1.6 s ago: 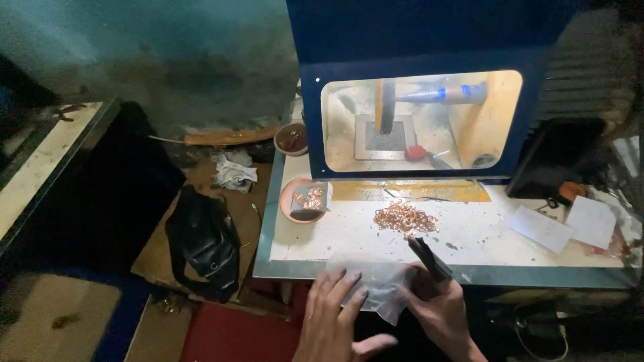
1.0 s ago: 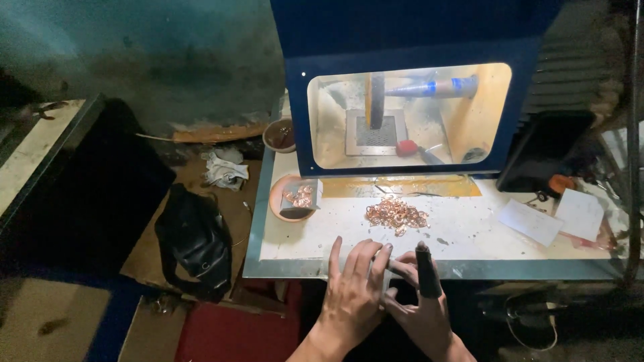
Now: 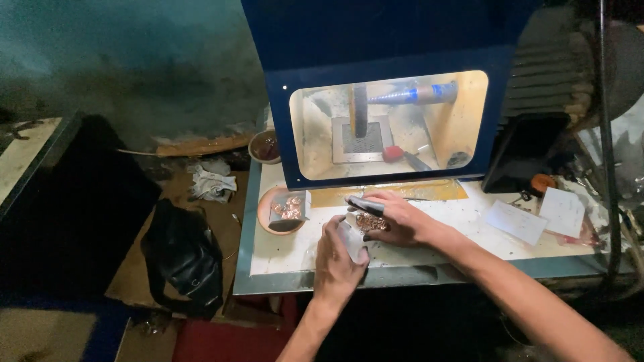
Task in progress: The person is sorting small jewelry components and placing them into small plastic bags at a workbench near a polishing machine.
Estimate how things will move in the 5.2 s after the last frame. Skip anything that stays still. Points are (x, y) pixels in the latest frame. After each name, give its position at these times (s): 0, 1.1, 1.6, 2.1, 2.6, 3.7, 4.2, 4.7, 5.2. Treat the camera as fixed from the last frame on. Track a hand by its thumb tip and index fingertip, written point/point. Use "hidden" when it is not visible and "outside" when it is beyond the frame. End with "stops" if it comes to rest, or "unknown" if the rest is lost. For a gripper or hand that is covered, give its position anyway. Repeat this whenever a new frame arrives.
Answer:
clear zip bag: (351, 239) (381, 225) (378, 226) (377, 228) (379, 230) (376, 234) (377, 233) (370, 229) (371, 231)
large pile of copper jewelry pieces: (370, 221) (401, 216) (393, 220) (385, 225) (384, 231) (378, 236) (383, 233) (377, 237) (374, 232)
left hand: (366, 248)/(342, 219) (385, 231)/(376, 213) (383, 232)/(376, 213) (378, 233)/(378, 217) (384, 235)/(379, 220) (386, 233)/(378, 222) (390, 231)/(378, 219) (397, 232)/(377, 216) (385, 229)/(376, 217)
right hand: (368, 235)/(359, 208) (404, 181)/(406, 198) (399, 182)/(397, 203) (396, 193)/(391, 200) (396, 204)/(392, 217) (376, 199)/(371, 217) (388, 194)/(384, 212) (368, 245)/(373, 223) (371, 232)/(380, 222)

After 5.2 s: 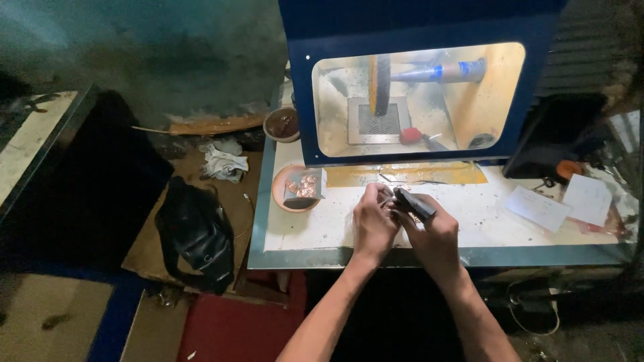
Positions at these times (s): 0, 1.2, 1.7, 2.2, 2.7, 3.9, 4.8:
clear zip bag: (387, 209) (382, 212) (386, 218) (383, 216) (375, 207) (377, 199) (361, 192)
large pile of copper jewelry pieces: (391, 209) (415, 211) (408, 212) (401, 214) (404, 211) (390, 198) (365, 193)
left hand: (402, 207)/(393, 195) (395, 221)/(391, 192) (414, 251)/(397, 187) (396, 233)/(395, 186) (385, 210)/(379, 172) (397, 208)/(382, 179) (384, 191)/(353, 167)
right hand: (390, 208)/(399, 198) (424, 240)/(436, 222) (411, 216)/(418, 221) (404, 217)/(414, 218) (419, 213)/(423, 211) (387, 189)/(392, 201) (392, 216)/(398, 204)

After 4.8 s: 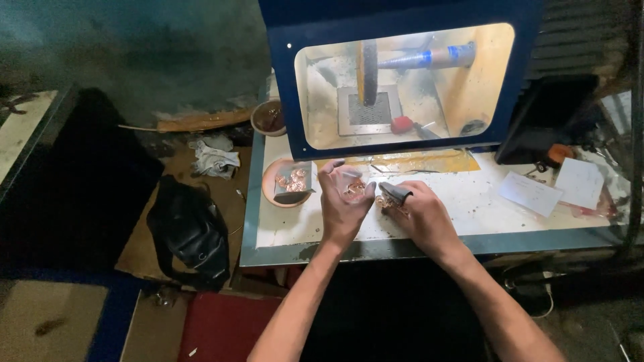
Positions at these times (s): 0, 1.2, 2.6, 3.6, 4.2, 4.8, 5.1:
clear zip bag: (351, 187) (367, 192) (358, 189) (362, 190) (367, 191) (364, 190) (361, 191)
large pile of copper jewelry pieces: (355, 188) (371, 195) (360, 193) stops
left hand: (374, 185)/(342, 161) (388, 200)/(368, 169) (377, 196)/(354, 165) (380, 196)/(357, 165) (388, 196)/(367, 167) (383, 197)/(360, 163) (379, 197)/(357, 164)
right hand: (384, 210)/(390, 197) (405, 218)/(417, 215) (395, 220)/(400, 201) (408, 226)/(414, 212) (390, 181)/(389, 170) (393, 213)/(399, 206) (400, 220)/(402, 214)

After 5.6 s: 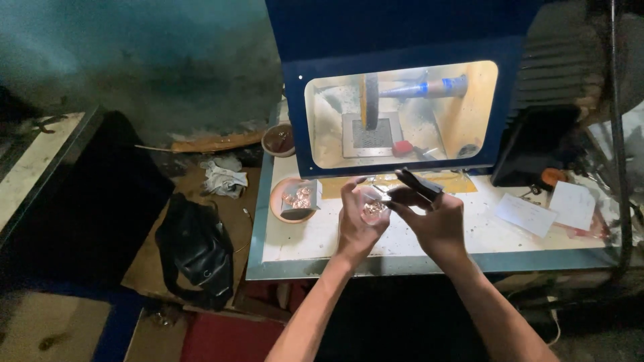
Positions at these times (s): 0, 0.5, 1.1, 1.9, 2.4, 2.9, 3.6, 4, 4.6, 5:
clear zip bag: (372, 206) (379, 209) (383, 213) (391, 222) (393, 224) (393, 226) (392, 224) (386, 222) (438, 197) (438, 197)
large pile of copper jewelry pieces: (372, 208) (380, 211) (382, 221) (391, 230) (392, 230) (393, 231) (393, 236) (392, 233) (439, 200) (439, 200)
left hand: (389, 213)/(366, 177) (405, 219)/(375, 190) (372, 207)/(363, 198) (375, 210)/(368, 204) (384, 212)/(373, 202) (391, 213)/(380, 193) (406, 239)/(399, 217) (415, 237)/(402, 218) (380, 240)/(376, 216) (247, 156)/(254, 149)
right hand: (389, 203)/(394, 190) (388, 222)/(392, 202) (394, 204)/(401, 191) (409, 209)/(417, 194) (403, 216)/(412, 199) (395, 217)/(402, 197) (411, 209)/(418, 190) (404, 243)/(412, 211) (447, 216)/(479, 184) (437, 229)/(455, 220)

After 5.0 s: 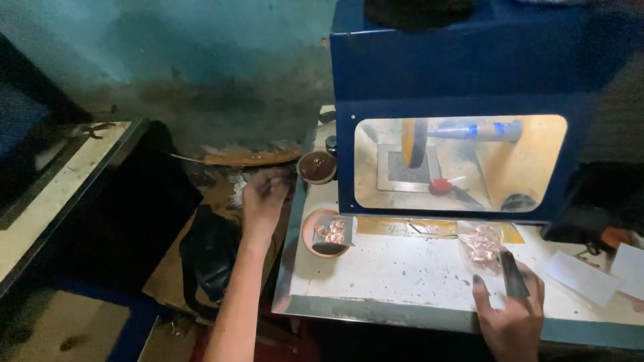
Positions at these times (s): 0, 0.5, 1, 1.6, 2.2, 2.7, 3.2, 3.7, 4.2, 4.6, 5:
clear zip bag: hidden hidden (298, 103) (352, 328) (388, 310) (381, 309) (381, 312) (374, 332) (380, 335) (381, 349) (369, 331)
left hand: (283, 185)/(291, 178) (324, 135)/(313, 127) (290, 117)/(288, 101) (336, 317)/(340, 303) (356, 318)/(349, 301) (347, 314)/(340, 301) (372, 335)/(358, 324) (366, 343)/(359, 331) (375, 353)/(370, 351) (367, 350)/(363, 345) (370, 348)/(372, 348)
right hand: (476, 280)/(497, 273) (467, 272)/(488, 260) (490, 282)/(507, 268) (412, 319)/(427, 266) (431, 296)/(441, 260) (436, 300)/(437, 272) (378, 348)/(391, 303) (391, 353)/(394, 302) outside/(383, 335) (395, 349)/(401, 304) outside/(378, 329)

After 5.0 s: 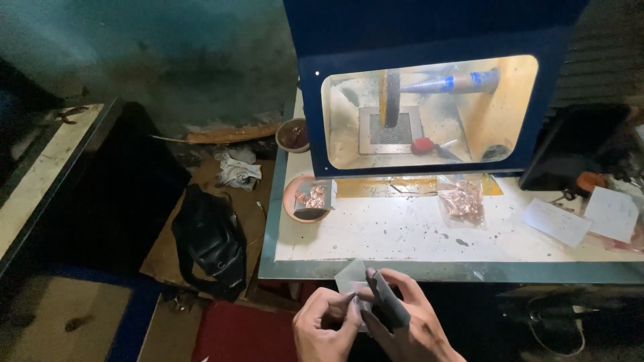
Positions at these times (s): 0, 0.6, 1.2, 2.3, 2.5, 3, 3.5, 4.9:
clear zip bag: (353, 288) (354, 300) (306, 302) (329, 282) (358, 274) (374, 272) (369, 268) (296, 305)
small metal scoop tray: (314, 198) (314, 198) (314, 198) (359, 239) (389, 253) (403, 267) (402, 270) (427, 232)
small batch of copper jewelry pieces: (313, 197) (313, 197) (313, 197) (353, 235) (383, 254) (400, 267) hidden (298, 312)
left hand: (355, 303)/(356, 302) (386, 348)/(360, 282) (317, 291)/(305, 276) (346, 278)/(327, 255) (373, 268)/(353, 245) (397, 276)/(377, 239) (392, 277)/(367, 238) (317, 292)/(279, 276)
right hand: (361, 316)/(362, 285) (357, 327)/(382, 261) (337, 231)/(346, 183) (383, 257)/(395, 205) (416, 279)/(431, 221) (428, 296)/(435, 239) (423, 300)/(422, 240) (302, 232)/(313, 195)

